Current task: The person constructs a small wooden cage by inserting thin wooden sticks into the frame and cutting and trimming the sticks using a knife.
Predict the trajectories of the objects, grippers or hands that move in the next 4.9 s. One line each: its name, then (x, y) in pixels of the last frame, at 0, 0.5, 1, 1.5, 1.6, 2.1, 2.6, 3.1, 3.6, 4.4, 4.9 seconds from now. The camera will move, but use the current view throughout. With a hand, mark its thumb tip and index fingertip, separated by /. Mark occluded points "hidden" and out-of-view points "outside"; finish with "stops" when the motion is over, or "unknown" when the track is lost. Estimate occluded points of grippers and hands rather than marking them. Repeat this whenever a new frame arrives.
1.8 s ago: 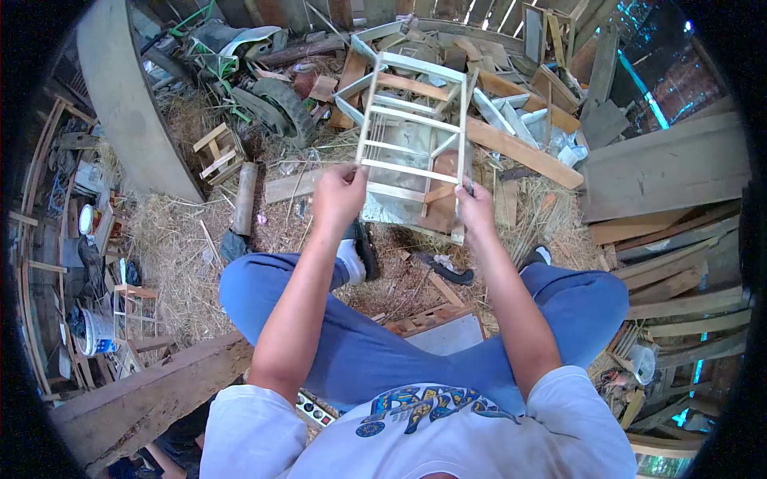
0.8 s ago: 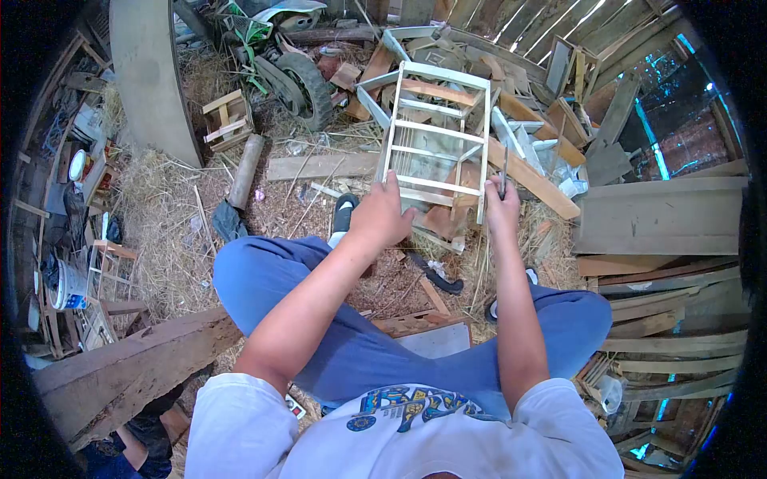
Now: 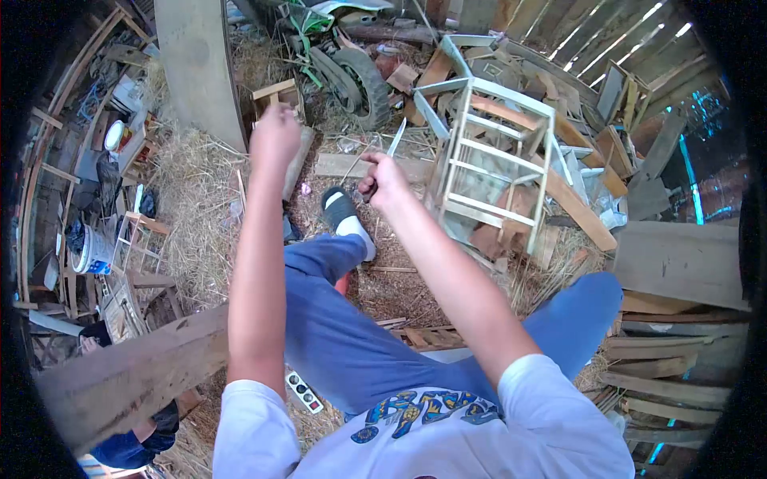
black-handled knife: (383, 162) (387, 150) (381, 144) (371, 132) (375, 135) (399, 181) (404, 156) (480, 189) (536, 217) (566, 268) (569, 275)
thin wooden stick: (349, 171) (349, 171) (349, 171) (354, 154) (355, 154) (353, 137) (351, 105) (410, 119) (485, 154) (516, 181) (507, 179)
left hand: (292, 115)/(288, 115) (303, 164)/(301, 166) (305, 157)/(302, 157) (307, 145)/(298, 147) (308, 147)/(299, 150) (310, 125)/(298, 127) (346, 82)/(347, 81) (407, 81)/(415, 75) (494, 89)/(500, 80) (511, 91)/(518, 87) (485, 85)/(489, 79)
right hand: (373, 158)/(366, 159) (382, 153)/(386, 159) (383, 150)/(384, 145) (363, 144)/(365, 138) (368, 148)/(371, 144) (385, 179)/(387, 179) (380, 150)/(379, 145) (449, 188)/(449, 172) (500, 219)/(500, 210) (534, 273)/(532, 264) (538, 283)/(534, 273)

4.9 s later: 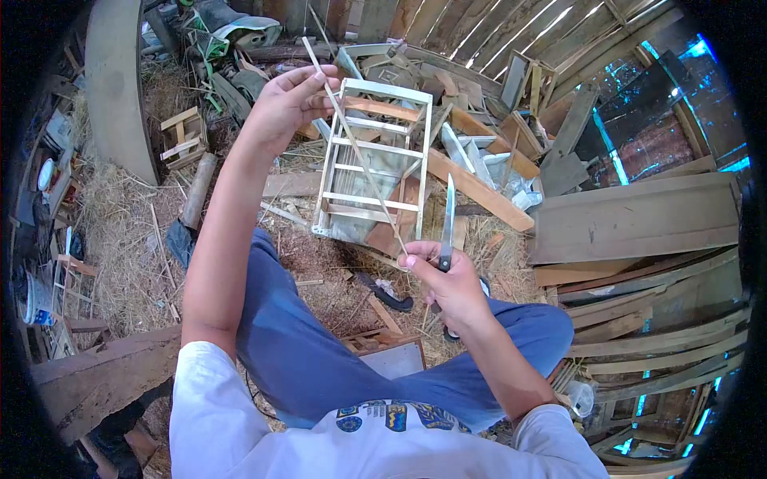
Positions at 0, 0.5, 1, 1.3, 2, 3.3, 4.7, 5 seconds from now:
black-handled knife: (447, 245) (443, 262) (446, 244) (434, 243) (431, 241) (442, 243) (572, 177) (560, 187)
thin wooden stick: (362, 162) (377, 181) (418, 175) (414, 174) (407, 177) (417, 173) (492, 179) (485, 174)
left hand: (322, 74)/(332, 69) (359, 112)/(366, 113) (412, 156)/(410, 153) (414, 165)/(410, 161) (411, 172)/(400, 160) (416, 176)/(428, 163) (500, 192)/(489, 190) (499, 183)/(493, 190)
right hand: (409, 259)/(407, 250) (410, 276)/(404, 264) (420, 251)/(419, 242) (409, 248)/(411, 243) (400, 245)/(417, 249) (411, 246)/(428, 250) (574, 190)/(570, 180) (558, 195)/(554, 187)

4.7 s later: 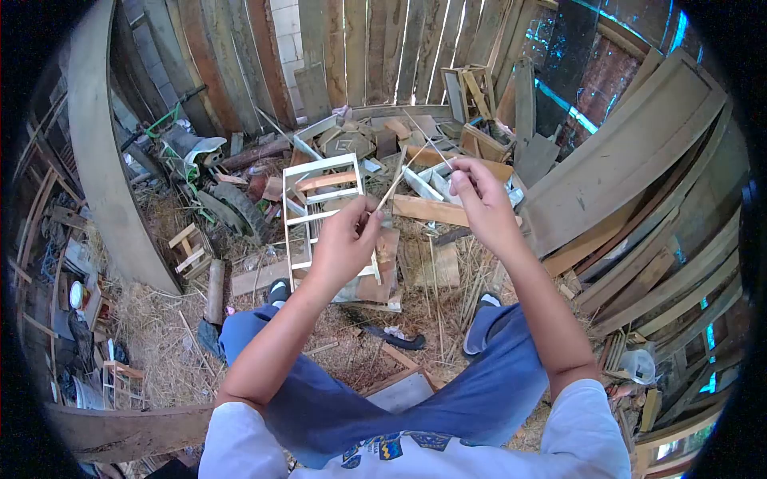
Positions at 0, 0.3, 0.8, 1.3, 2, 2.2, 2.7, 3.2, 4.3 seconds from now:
black-handled knife: (448, 165) (465, 178) (415, 188) (402, 188) (412, 182) (411, 183) (405, 195) (495, 153) (401, 202)
thin wooden stick: (381, 206) (389, 201) (398, 193) (392, 189) (390, 192) (389, 193) (397, 196) (394, 203) (394, 205)
left hand: (379, 215)/(374, 217) (389, 207)/(391, 214) (395, 196)/(400, 210) (393, 190)/(396, 204) (391, 194)/(393, 208) (389, 193)/(392, 206) (397, 200)/(400, 213) (396, 209)/(399, 222) (394, 208)/(397, 223)
right hand: (453, 176)/(453, 168) (462, 187)/(462, 181) (425, 197)/(434, 200) (408, 192)/(420, 197) (419, 187)/(434, 191) (418, 191)/(429, 198) (410, 199)/(425, 204) (489, 161)/(485, 170) (407, 205)/(425, 213)

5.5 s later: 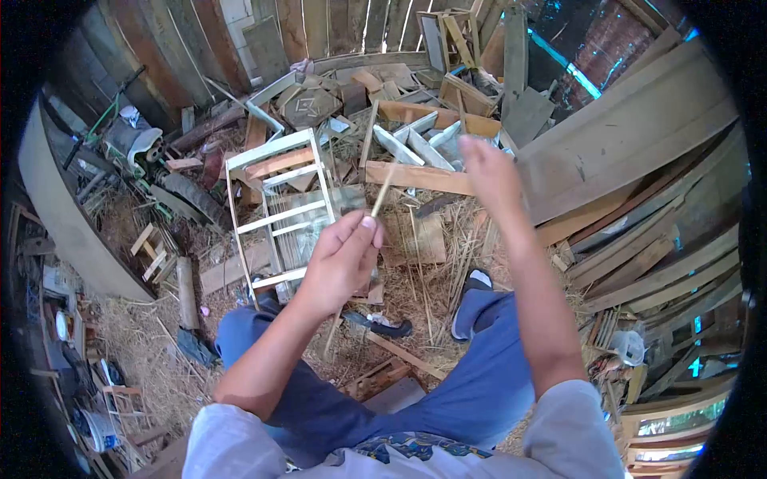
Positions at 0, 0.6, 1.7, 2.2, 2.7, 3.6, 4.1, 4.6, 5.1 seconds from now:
black-handled knife: hidden (381, 194) (512, 141) (382, 200) (384, 199) (395, 208) (407, 194) (392, 202) (390, 202)
thin wooden stick: (372, 218) (367, 205) (363, 219) (369, 213) (376, 210) (385, 216) (375, 212) (384, 209) (382, 209)
left hand: (372, 219)/(376, 244) (370, 206)/(376, 222) (366, 223)/(368, 237) (373, 219)/(377, 228) (380, 215)/(380, 230) (388, 222)/(387, 236) (384, 211)/(384, 225) (389, 211)/(391, 224) (389, 210)/(384, 220)
right hand: (463, 139)/(466, 156) (395, 203)/(407, 205) (523, 143)/(516, 162) (393, 209)/(416, 214) (395, 209)/(413, 219) (402, 210)/(419, 205) (408, 204)/(414, 217) (402, 210)/(418, 216) (396, 211)/(416, 219)

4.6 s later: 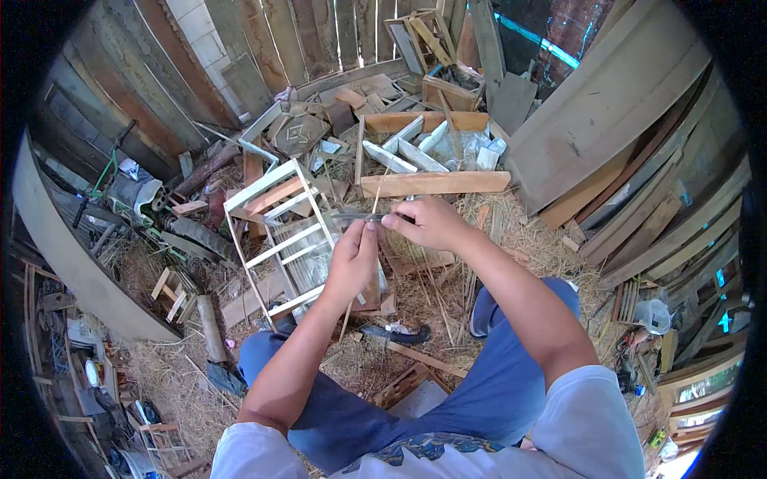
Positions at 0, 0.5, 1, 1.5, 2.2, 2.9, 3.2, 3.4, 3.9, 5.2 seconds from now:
black-handled knife: (376, 217) (373, 218) (388, 226) (383, 216) (371, 224) (371, 228) (383, 234) (388, 236) (388, 193) (386, 215)
thin wooden stick: (369, 225) (367, 226) (381, 231) (370, 234) (373, 232) (374, 233) (379, 241) (379, 244) (350, 240) (369, 234)
left hand: (373, 226)/(379, 238) (373, 226)/(372, 235) (382, 237)/(382, 245) (369, 235)/(377, 250) (377, 234)/(381, 246) (376, 238)/(382, 249) (380, 246)/(388, 253) (378, 248)/(384, 265) (353, 243)/(354, 241) (371, 236)/(369, 241)
right hand: (386, 223)/(405, 226) (379, 226)/(403, 229) (390, 229)/(414, 222) (388, 217)/(396, 239) (383, 225)/(401, 234) (383, 231)/(394, 231) (387, 239)/(405, 230) (391, 241)/(412, 232) (388, 217)/(396, 194) (389, 222)/(393, 219)

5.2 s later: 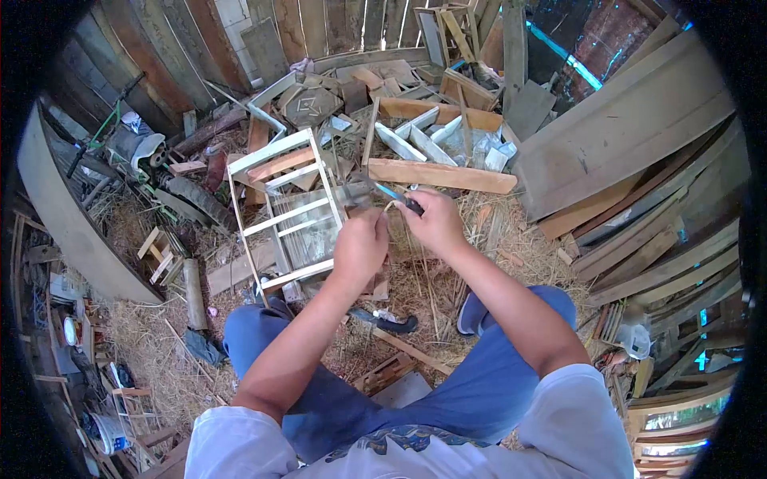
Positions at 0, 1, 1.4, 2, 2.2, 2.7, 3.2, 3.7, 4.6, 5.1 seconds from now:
wooden cage frame: (289, 213) (289, 213) (289, 213) (289, 213) (289, 213) (289, 213) (289, 213) (289, 213) (303, 208) (326, 183)
black-handled knife: (401, 199) (433, 173) (391, 190) (384, 209) (383, 209) (427, 155) (386, 221) (387, 223) (422, 194) (435, 182)
thin wooden stick: (381, 216) (351, 217) (363, 233) (374, 222) (374, 220) (333, 244) (328, 213) (339, 204) (413, 207) (423, 211)
left hand: (383, 218)/(380, 223) (356, 211)/(359, 210) (370, 216)/(378, 227) (374, 222)/(378, 228) (373, 224)/(376, 228) (313, 182)/(321, 184) (292, 167)/(295, 167) (304, 165)/(306, 167) (320, 199)/(304, 184) (244, 197)/(253, 170)
right hand: (404, 207)/(408, 204) (425, 182)/(424, 175) (399, 206)/(410, 206) (395, 218)/(412, 219) (395, 218)/(412, 220) (430, 161)/(424, 175) (372, 235)/(382, 241) (377, 240)/(374, 248) (410, 206)/(410, 211) (425, 193)/(417, 195)

